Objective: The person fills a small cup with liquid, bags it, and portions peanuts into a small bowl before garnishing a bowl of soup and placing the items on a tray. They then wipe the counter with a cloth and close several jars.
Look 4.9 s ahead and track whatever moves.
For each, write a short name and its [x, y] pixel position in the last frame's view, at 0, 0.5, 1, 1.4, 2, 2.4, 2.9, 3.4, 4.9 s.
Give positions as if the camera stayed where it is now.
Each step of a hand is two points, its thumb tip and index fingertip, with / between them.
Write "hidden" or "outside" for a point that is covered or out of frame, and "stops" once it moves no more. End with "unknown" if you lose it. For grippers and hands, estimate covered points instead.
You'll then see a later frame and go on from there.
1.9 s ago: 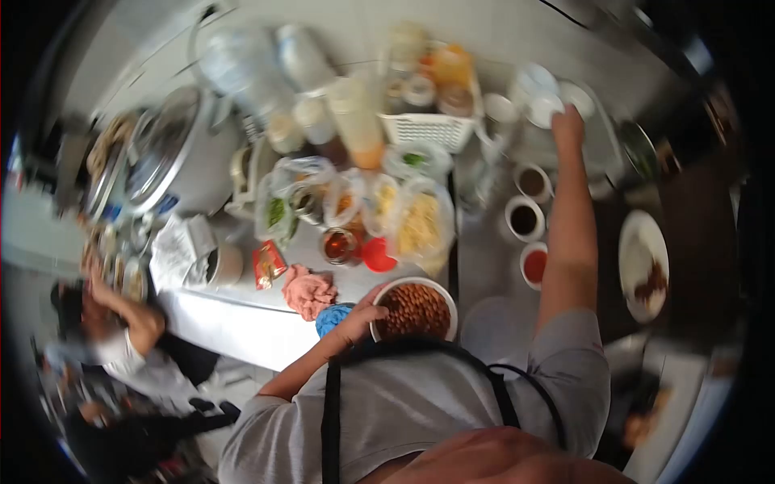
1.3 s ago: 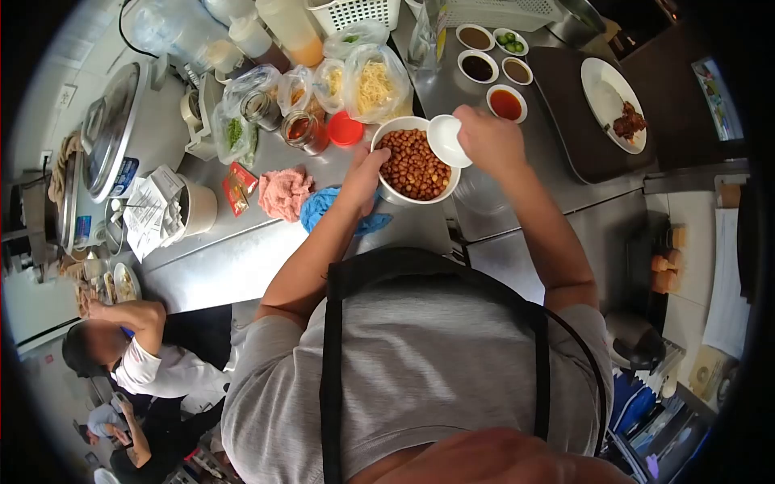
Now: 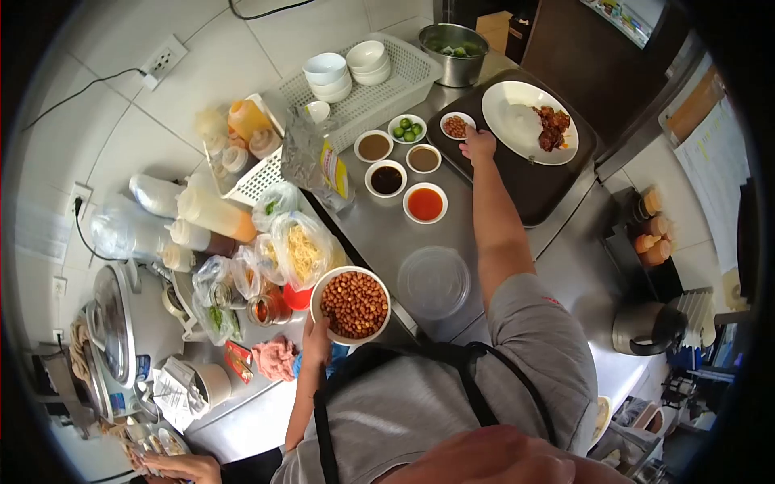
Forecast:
oval plate of rice and meat: [529, 122] [530, 119] [527, 100] stops
white bowl of soup on a saucer: hidden hidden hidden hidden [594, 422] [582, 407] [584, 406] [572, 356] [543, 335]
left hand: [326, 321]/[323, 302] [322, 322]/[324, 306] [323, 321]/[322, 306] [322, 320]/[321, 302] [321, 318]/[319, 304] [308, 342]/[289, 315] [305, 329]/[287, 306] [173, 318]/[171, 310] [218, 330]/[222, 329]
right hand: [468, 127]/[475, 131] [514, 142]/[524, 141] [508, 113]/[508, 117] [427, 218]/[438, 181] [642, 364]/[654, 357] [607, 434]/[598, 422] [599, 428]/[594, 416] [597, 379]/[586, 368] [221, 324]/[218, 317]

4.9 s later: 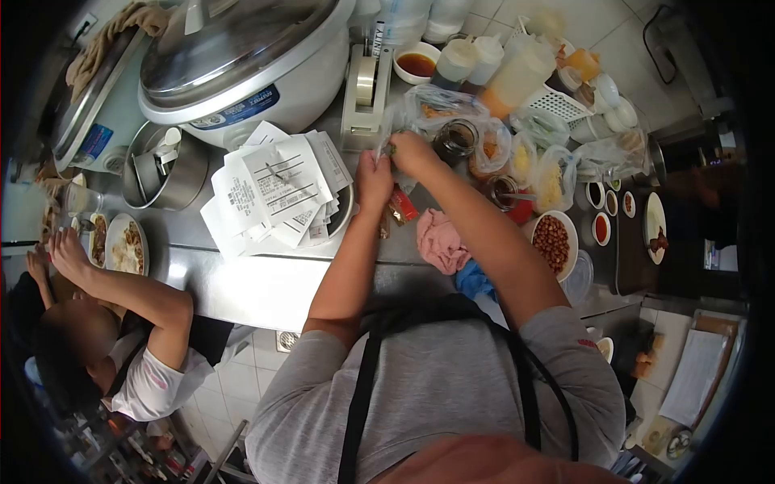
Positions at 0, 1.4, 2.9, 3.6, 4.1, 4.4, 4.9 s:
plastic bag of chopped green onions: [390, 143] [405, 151] stops
plastic bag of fried garlic: [438, 109] [438, 109] [438, 109] [430, 100] [451, 102] [454, 101] [461, 101]
left hand: [383, 156]/[382, 158] [462, 260]/[435, 238] [436, 75]/[414, 74] [422, 104]/[425, 99] [433, 101]/[434, 102] [433, 99]/[434, 96] [443, 97]/[437, 94]
right hand: [392, 154]/[392, 144] [610, 370]/[611, 365] [568, 337]/[569, 345] [430, 106]/[432, 104] [440, 121]/[444, 117] [445, 115]/[450, 111] [472, 93]/[466, 88]

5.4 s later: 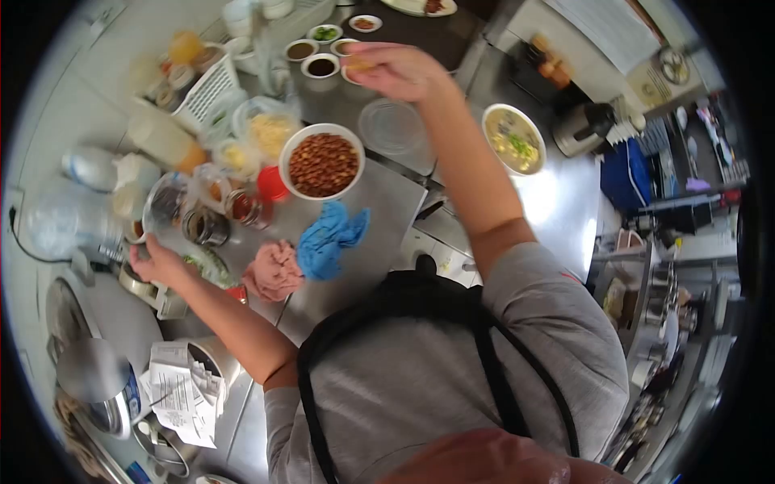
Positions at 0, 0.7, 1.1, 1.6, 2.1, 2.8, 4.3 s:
white bowl of soup on a saucer: [513, 139] [513, 139] [513, 139] [509, 120] [450, 41] [426, 37] [429, 35]
left hand: [148, 231]/[136, 244] [480, 100]/[462, 85] [465, 121]/[463, 135] [469, 98]/[458, 106] [414, 21]/[412, 35] [386, 20]/[382, 32] [383, 348]/[381, 334]
right hand: [359, 55]/[345, 49] [530, 117]/[524, 111] [541, 117]/[531, 123] [539, 105]/[524, 118] [480, 33]/[466, 44] [461, 31]/[453, 40] [477, 262]/[479, 254]

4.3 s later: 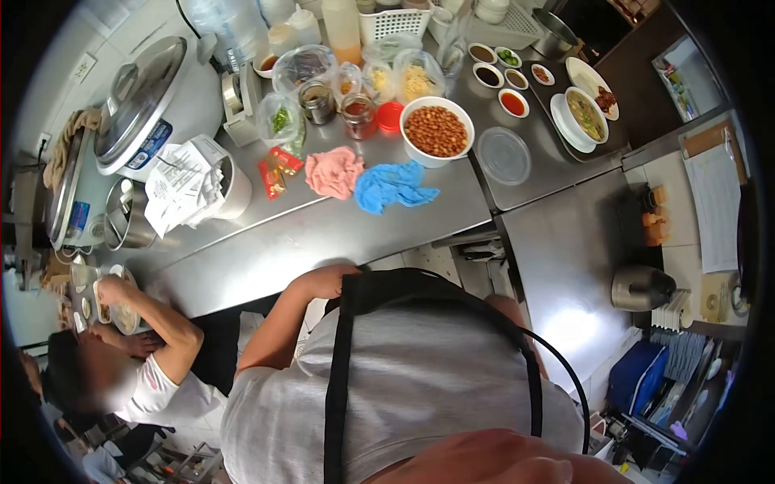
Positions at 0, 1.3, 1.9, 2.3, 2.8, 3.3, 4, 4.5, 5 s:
white tub of peanuts: [436, 132] [436, 132] [436, 132] [436, 132] [436, 132] [435, 148] [436, 144] [457, 131] outside
clear round plastic lid: [504, 155] [504, 155] [504, 155] [501, 150] [437, 127] [438, 144] [438, 141] [461, 124] outside
handful of peanuts: hidden hidden [438, 210] [395, 216] hidden hidden hidden hidden hidden
left hand: [359, 291]/[368, 282] [453, 161]/[478, 163] [437, 185]/[440, 200] [391, 196]/[398, 201] [390, 156]/[398, 177] [404, 122]/[391, 140] [407, 122]/[397, 139] [257, 222]/[257, 237] [197, 225]/[205, 237]
right hand: [481, 308]/[488, 306] [460, 167]/[452, 163] [526, 141]/[528, 138] [524, 133]/[525, 133] [447, 157]/[443, 146] [444, 169]/[440, 144] [436, 135]/[446, 103] [489, 137]/[475, 116] outside

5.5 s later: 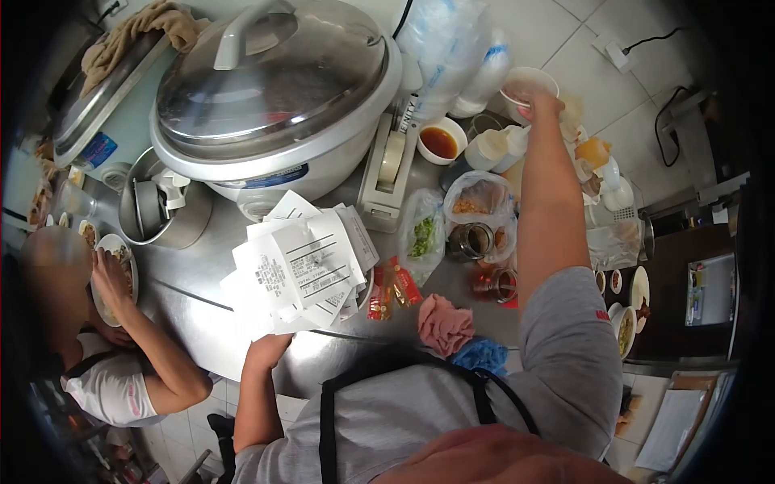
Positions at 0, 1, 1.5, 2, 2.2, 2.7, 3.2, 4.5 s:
white tub of peanuts: [528, 94] [504, 118] [502, 117] [502, 117] [502, 117] [502, 117] hidden hidden
clear round plastic lid: [530, 87] [507, 112] [505, 112] [505, 112] [505, 112] [505, 112] hidden hidden
white tub with paper receipts: [303, 266] [303, 266] [313, 258] [391, 240] [551, 109] [551, 61] [539, 80] [592, 125]
left hand: [294, 318]/[292, 326] [292, 315]/[293, 316] [304, 294]/[301, 274] [302, 339]/[302, 361] [296, 325]/[297, 343] [303, 332]/[309, 345] [306, 325]/[314, 337] unknown
right hand: [531, 87]/[549, 104] [526, 92]/[524, 98] [377, 297]/[380, 271] [453, 276]/[428, 255] [580, 161]/[560, 152] [553, 82]/[549, 74] [543, 93]/[540, 97] [509, 482]/[511, 471]

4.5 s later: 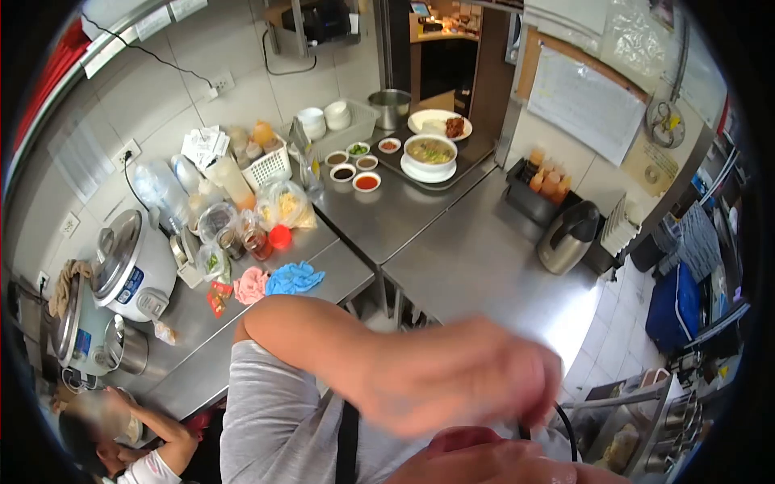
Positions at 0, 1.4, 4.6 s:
left hand: [541, 338]/[520, 405] [276, 284]/[278, 286] [360, 253]/[355, 247]
right hand: [456, 336]/[451, 327] [323, 247]/[321, 248] unknown

